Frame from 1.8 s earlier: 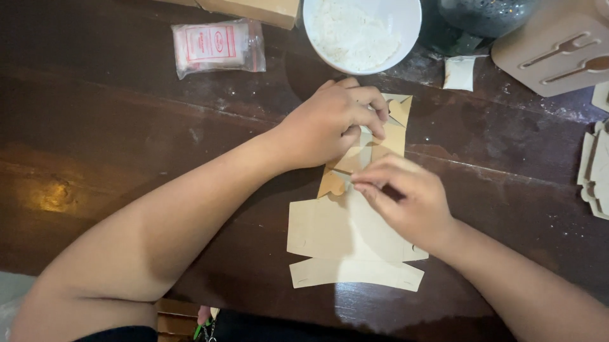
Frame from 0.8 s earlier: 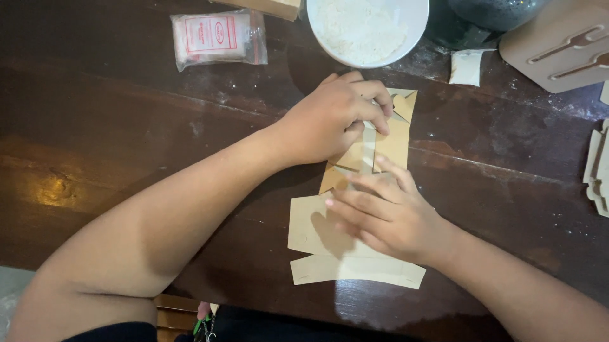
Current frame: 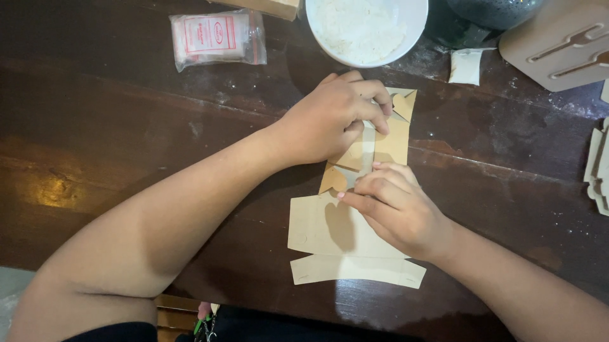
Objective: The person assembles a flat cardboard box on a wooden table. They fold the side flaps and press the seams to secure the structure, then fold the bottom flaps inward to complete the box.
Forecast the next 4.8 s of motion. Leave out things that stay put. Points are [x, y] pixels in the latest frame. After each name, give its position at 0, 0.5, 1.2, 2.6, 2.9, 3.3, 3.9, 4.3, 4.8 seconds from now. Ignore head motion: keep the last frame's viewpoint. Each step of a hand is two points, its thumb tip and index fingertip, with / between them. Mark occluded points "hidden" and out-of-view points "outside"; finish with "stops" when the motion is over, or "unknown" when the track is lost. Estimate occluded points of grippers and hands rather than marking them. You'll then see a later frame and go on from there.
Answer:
right hand: [350, 200]/[343, 198] [335, 230]/[319, 189] [331, 245]/[310, 202] [338, 238]/[320, 186] [339, 222]/[328, 173] [346, 222]/[325, 186] [348, 211]/[325, 176] [351, 204]/[329, 170] [348, 216]/[324, 181]

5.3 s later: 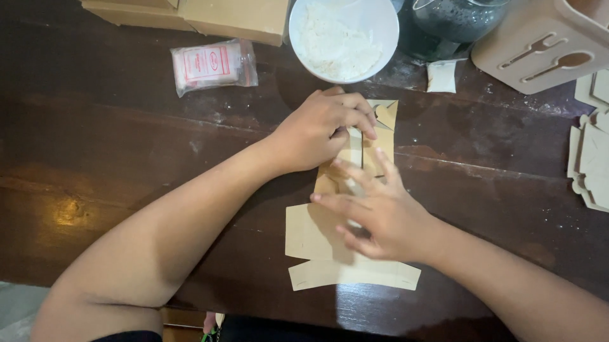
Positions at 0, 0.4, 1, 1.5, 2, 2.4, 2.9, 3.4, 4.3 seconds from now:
right hand: [337, 229]/[314, 198] [336, 225]/[311, 192] [335, 220]/[317, 183] [336, 224]/[315, 200] [331, 224]/[317, 185] [331, 227]/[317, 182] [329, 220]/[322, 178] [333, 239]/[314, 194] [331, 245]/[314, 200]

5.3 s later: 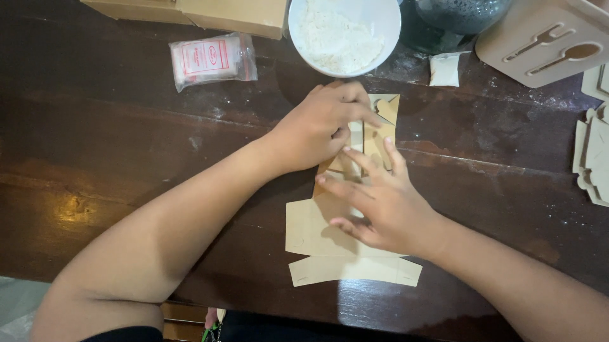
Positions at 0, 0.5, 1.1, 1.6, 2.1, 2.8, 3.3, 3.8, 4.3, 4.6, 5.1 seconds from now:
left hand: [342, 124]/[378, 130] [358, 127]/[379, 119] [348, 150]/[380, 132] [348, 133]/[379, 136] [349, 130]/[379, 135] [344, 126]/[379, 136] stops
right hand: [332, 223]/[320, 181] [332, 212]/[327, 175] [330, 244]/[312, 196] [334, 249]/[314, 195] [334, 216]/[326, 178] [332, 248]/[315, 201] [331, 224]/[319, 181] [333, 210]/[326, 171] [334, 232]/[318, 188] [331, 216]/[325, 171] [333, 241]/[315, 195]

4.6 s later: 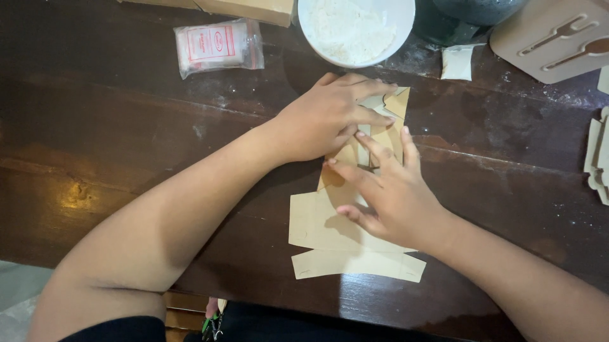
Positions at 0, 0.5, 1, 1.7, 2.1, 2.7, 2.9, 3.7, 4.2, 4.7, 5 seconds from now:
right hand: [337, 209]/[331, 163] [338, 234]/[321, 186] [336, 238]/[321, 189] [336, 211]/[328, 166] [335, 215]/[327, 166] [336, 224]/[324, 186] [337, 218]/[326, 173] [336, 228]/[323, 171] [336, 254]/[318, 192] [334, 246]/[316, 178] [335, 255]/[314, 194]

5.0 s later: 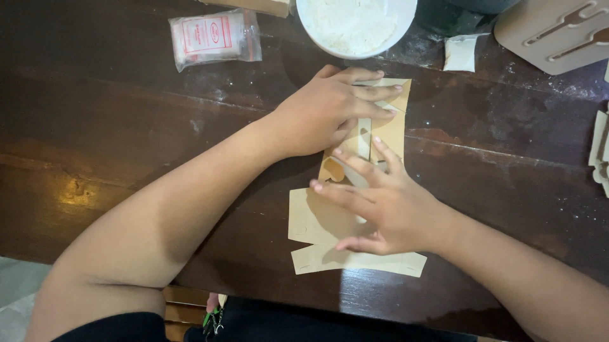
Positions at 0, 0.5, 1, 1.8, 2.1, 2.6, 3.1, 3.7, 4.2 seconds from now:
left hand: [347, 112]/[390, 122] [348, 114]/[389, 123] [358, 117]/[391, 120] [349, 113]/[391, 120] [358, 119]/[390, 121] [351, 115]/[391, 123] [354, 115]/[390, 119] [354, 115]/[391, 121] [355, 120]/[389, 121]
right hand: [334, 250]/[314, 189] [332, 220]/[318, 167] [335, 208]/[327, 160] [334, 219]/[325, 165] [334, 207]/[327, 160] [336, 220]/[323, 176] [334, 229]/[319, 192] [337, 208]/[326, 168] [336, 225]/[321, 177]

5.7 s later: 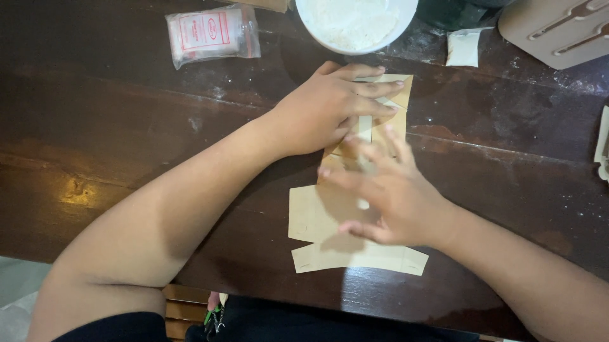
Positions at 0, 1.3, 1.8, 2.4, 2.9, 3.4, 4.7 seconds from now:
left hand: [350, 110]/[391, 119] [354, 112]/[392, 116] [349, 110]/[391, 116] [350, 109]/[392, 115] [352, 110]/[392, 116] [351, 109]/[392, 118] [365, 116]/[391, 116]
right hand: [341, 229]/[321, 173] [337, 241]/[318, 186] [336, 241]/[319, 189] [338, 213]/[326, 165] [340, 221]/[323, 167] [334, 234]/[320, 182] [338, 199]/[330, 157]

